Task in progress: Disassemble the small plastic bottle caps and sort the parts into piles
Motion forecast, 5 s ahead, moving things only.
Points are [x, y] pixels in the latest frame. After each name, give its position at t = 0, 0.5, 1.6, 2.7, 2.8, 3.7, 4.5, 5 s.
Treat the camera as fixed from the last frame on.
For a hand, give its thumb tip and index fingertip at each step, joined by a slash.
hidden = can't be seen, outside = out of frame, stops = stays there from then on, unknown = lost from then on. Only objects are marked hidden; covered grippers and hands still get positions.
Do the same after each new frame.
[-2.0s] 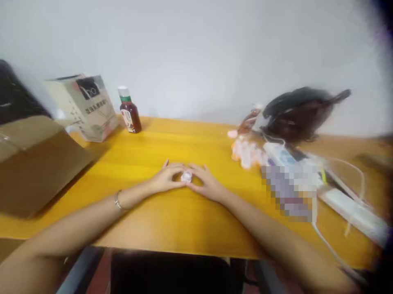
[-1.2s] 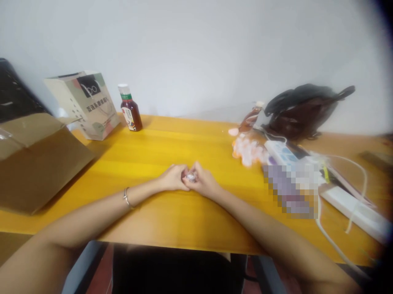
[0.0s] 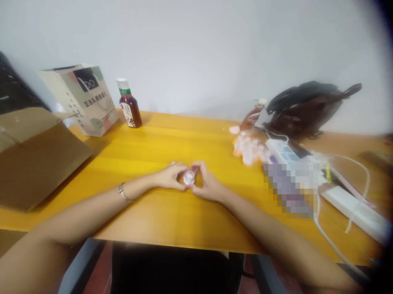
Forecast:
clear plastic cap cover: [189, 176] [190, 177] [189, 174] [188, 175] [188, 175] [189, 175] [192, 175] [218, 137]
right hand: [189, 186]/[191, 171] [188, 184]/[190, 165] [183, 179]/[193, 176] [185, 184]/[191, 165] [183, 184]/[191, 167] [186, 182]/[187, 165] [188, 174]/[189, 164] [216, 138]/[219, 133]

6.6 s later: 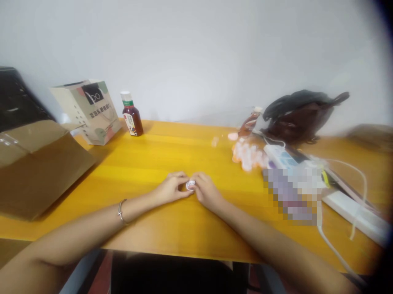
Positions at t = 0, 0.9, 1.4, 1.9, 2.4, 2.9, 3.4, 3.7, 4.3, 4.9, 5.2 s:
small pinkish-white plastic clip: hidden hidden hidden hidden hidden hidden hidden hidden [205, 162] [201, 155] [201, 155]
small white plastic insert: [191, 183] [189, 170] [188, 171] [189, 175] [189, 174] [190, 174] [190, 176] [189, 174] [187, 174] [185, 171] [185, 170]
left hand: [192, 191]/[194, 186] [188, 173]/[191, 168] [188, 174]/[188, 169] [188, 177]/[191, 174] [188, 176]/[192, 174] [188, 177]/[190, 171] [188, 180]/[193, 175] [188, 178]/[192, 173] [186, 177]/[190, 172] [185, 175]/[188, 169] [185, 172]/[190, 168]
right hand: [193, 182]/[191, 184] [192, 171]/[190, 175] [191, 171]/[188, 173] [189, 171]/[188, 174] [190, 171]/[188, 173] [194, 171]/[193, 172] [191, 173]/[194, 173] [192, 172]/[194, 174] [207, 158]/[203, 159] [205, 149]/[201, 150] [200, 160]/[197, 163]

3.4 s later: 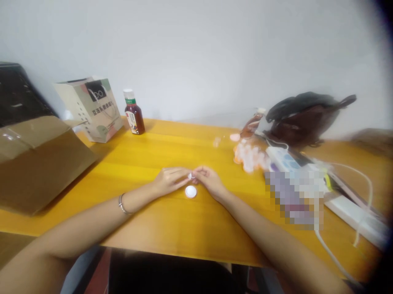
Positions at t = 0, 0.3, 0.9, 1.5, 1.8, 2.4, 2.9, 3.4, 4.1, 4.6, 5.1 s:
small pinkish-white plastic clip: hidden hidden [204, 163] [200, 155] stops
left hand: [188, 180]/[193, 175] [189, 178]/[192, 173] [186, 177]/[191, 172] [186, 175]/[189, 169] [186, 172]/[191, 168] [187, 173]/[186, 168] [187, 172]/[187, 178] [187, 171]/[187, 175] [186, 174]/[188, 169] [185, 174]/[187, 171] [185, 177]/[187, 176]
right hand: [192, 173]/[195, 174] [192, 172]/[195, 174] [209, 159]/[204, 159] [206, 149]/[202, 151] [201, 160]/[198, 163] [191, 170]/[189, 172] [191, 167]/[191, 172] [187, 176]/[187, 168] [188, 174]/[187, 170] [188, 172]/[189, 169] [190, 172]/[191, 173]

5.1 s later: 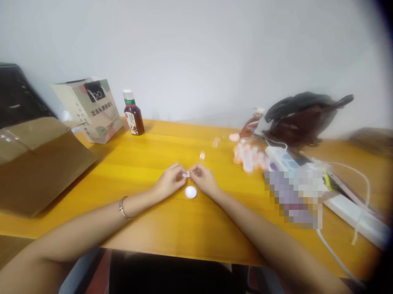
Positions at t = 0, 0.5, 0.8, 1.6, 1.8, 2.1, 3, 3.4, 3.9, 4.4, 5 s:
white round cap disc: [191, 192] [191, 192] [191, 192] [191, 192] [191, 192] [191, 192] [191, 192] [191, 192] [191, 190] [194, 184] [195, 177]
small pinkish-white plastic clip: [202, 155] [202, 155] [202, 155] [202, 155] [202, 155] [202, 155] [197, 155] [193, 160] stops
small pinkish-white plastic clip: [189, 173] [208, 160] [206, 156] [203, 157] [203, 157] [203, 157] [199, 161] stops
small white plastic insert: [185, 175] [183, 171] [183, 172] [187, 172] [188, 172] [223, 165] [225, 167] stops
left hand: [185, 177]/[187, 176] [183, 173]/[185, 172] [183, 174]/[185, 172] [187, 172]/[187, 170] [187, 172]/[186, 168] [186, 174]/[187, 170] [187, 175]/[188, 174] [186, 175]/[189, 176] [190, 200]/[190, 187] [191, 199]/[193, 188] [188, 183]/[193, 180]
right hand: [190, 172]/[191, 174] [210, 156]/[207, 156] [205, 155]/[202, 154] [188, 175]/[186, 171] [191, 171]/[188, 168] [222, 163]/[221, 163] [198, 161]/[194, 153] [198, 164]/[193, 155] [189, 200]/[193, 186] [194, 189]/[196, 184] [193, 184]/[192, 174]

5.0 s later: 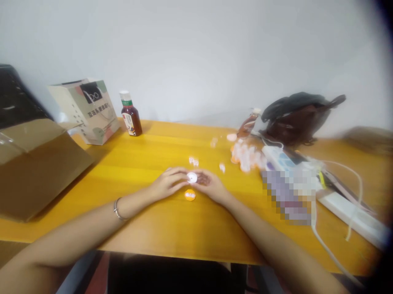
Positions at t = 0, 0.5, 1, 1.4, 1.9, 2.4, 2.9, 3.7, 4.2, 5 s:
white round cap disc: [192, 177] [172, 153] [181, 148] stops
tiny white plastic piece: [188, 195] [188, 195] [188, 195] [188, 195] [189, 193] [186, 191] hidden hidden [151, 172] [151, 172]
left hand: [186, 184]/[191, 181] [171, 155]/[171, 155] [178, 150]/[181, 147] [181, 174]/[186, 170] [188, 195]/[191, 192] [187, 193]/[185, 192] [184, 186]/[180, 187] [161, 175]/[163, 175] [192, 190]/[194, 189] [194, 189]/[191, 188]
right hand: [191, 184]/[190, 174] [195, 176]/[194, 172] [197, 179]/[194, 177] [195, 206]/[192, 185] [189, 199]/[191, 191] [189, 197]/[189, 191] [190, 196]/[189, 190] [191, 196]/[187, 189] [190, 194]/[189, 190] [190, 193]/[191, 191]

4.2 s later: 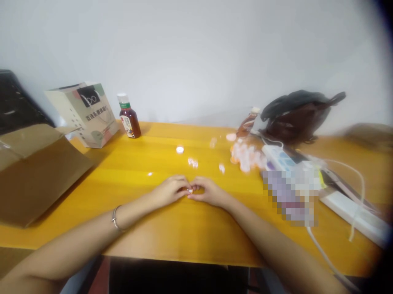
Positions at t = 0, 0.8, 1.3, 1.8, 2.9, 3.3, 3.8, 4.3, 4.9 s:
tiny white plastic piece: [150, 174] [150, 174] [150, 174] [150, 175] [158, 174] stops
tiny white plastic piece: [190, 191] hidden hidden [161, 175] stops
left hand: [192, 192]/[193, 191] [193, 191]/[191, 190] [159, 177]/[158, 179] [150, 173]/[152, 171] [186, 189]/[187, 188] [183, 191]/[186, 190] [184, 191]/[187, 192] [186, 188]/[185, 187] [147, 167]/[145, 169]

